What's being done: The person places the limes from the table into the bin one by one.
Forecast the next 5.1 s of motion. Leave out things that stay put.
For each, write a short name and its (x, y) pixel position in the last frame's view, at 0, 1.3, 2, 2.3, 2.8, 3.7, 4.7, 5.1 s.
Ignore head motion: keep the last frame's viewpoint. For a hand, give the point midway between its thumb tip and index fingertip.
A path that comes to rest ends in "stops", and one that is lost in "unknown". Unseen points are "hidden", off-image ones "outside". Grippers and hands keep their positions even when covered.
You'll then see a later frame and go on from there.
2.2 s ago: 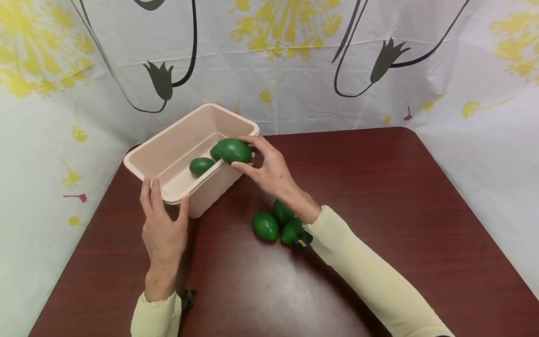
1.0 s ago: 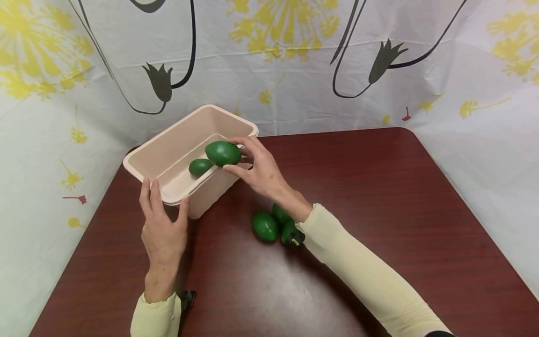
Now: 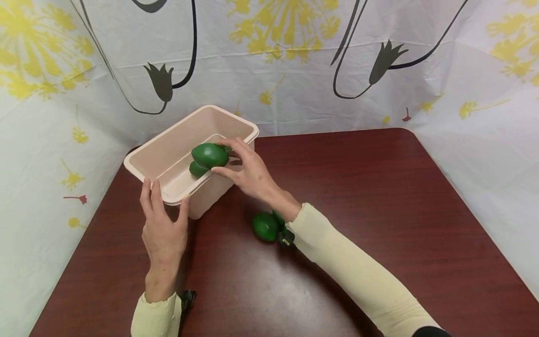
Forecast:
green lime: (210, 155) (199, 158) (188, 178) stops
right hand: (217, 157) (206, 159) (211, 159) (221, 159) (234, 162) (255, 170) (270, 178) (275, 187)

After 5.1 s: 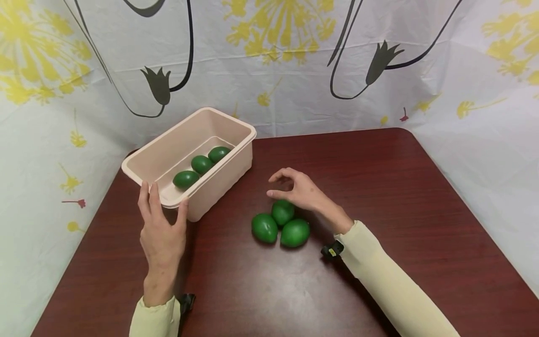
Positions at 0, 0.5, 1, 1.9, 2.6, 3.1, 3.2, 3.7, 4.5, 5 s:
green lime: (283, 212) (283, 212) (283, 212) (283, 211) (280, 195) (273, 178) (272, 176) (264, 173) (245, 165) (234, 165)
right hand: (274, 188) (280, 198) (285, 206) (286, 208) (283, 190) (279, 176) (277, 174) (270, 171) (250, 164) (239, 163)

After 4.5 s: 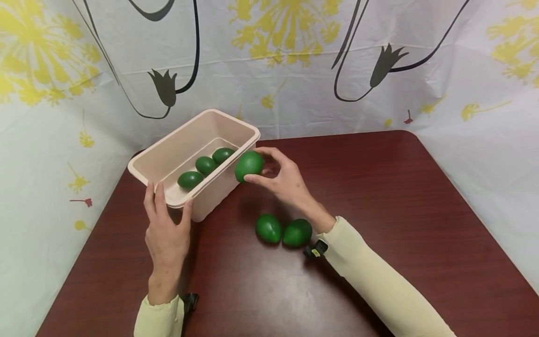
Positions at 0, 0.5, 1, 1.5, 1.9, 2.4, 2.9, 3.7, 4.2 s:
green lime: (249, 167) (238, 166) (228, 166) (219, 167) (215, 166) (206, 174) hidden hidden hidden
right hand: (254, 165) (243, 164) (233, 166) (224, 166) (221, 164) (219, 166) (229, 171) (249, 188) (258, 203)

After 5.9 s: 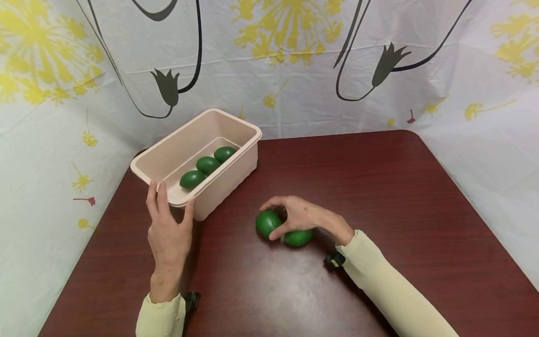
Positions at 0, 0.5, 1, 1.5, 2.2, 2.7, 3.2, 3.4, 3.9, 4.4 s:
green lime: (269, 224) (263, 204) (262, 185) (257, 175) (245, 171) (234, 169) (225, 166) (222, 165) (215, 164) (211, 164)
right hand: (269, 225) (265, 204) (264, 185) (260, 175) (247, 171) (236, 169) (228, 166) (225, 165) (218, 164) (214, 165)

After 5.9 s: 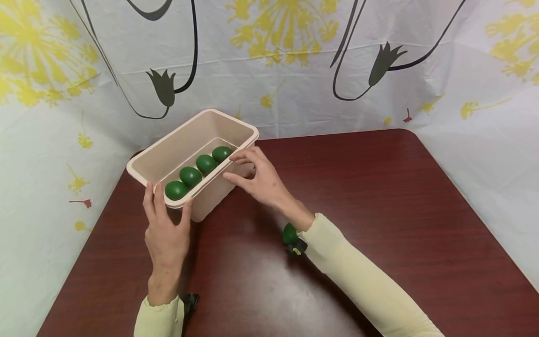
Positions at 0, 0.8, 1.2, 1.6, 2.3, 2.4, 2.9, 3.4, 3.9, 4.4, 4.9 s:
green lime: (290, 234) (290, 234) (290, 234) (290, 234) (290, 234) (290, 234) (290, 234) (303, 232) (301, 229) (291, 215) (287, 196)
right hand: (232, 168) (263, 179) (275, 188) (282, 199) (287, 216) (288, 217) (292, 227) (299, 235) (300, 232) (293, 216) (290, 197)

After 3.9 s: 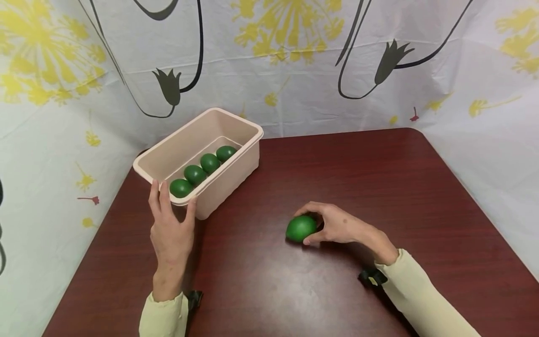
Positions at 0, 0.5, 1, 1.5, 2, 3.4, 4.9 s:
green lime: (301, 228) (293, 214) (290, 195) (282, 187) (273, 181) (255, 170) (232, 166)
right hand: (304, 232) (297, 215) (293, 197) (286, 188) (277, 182) (260, 171) (239, 167)

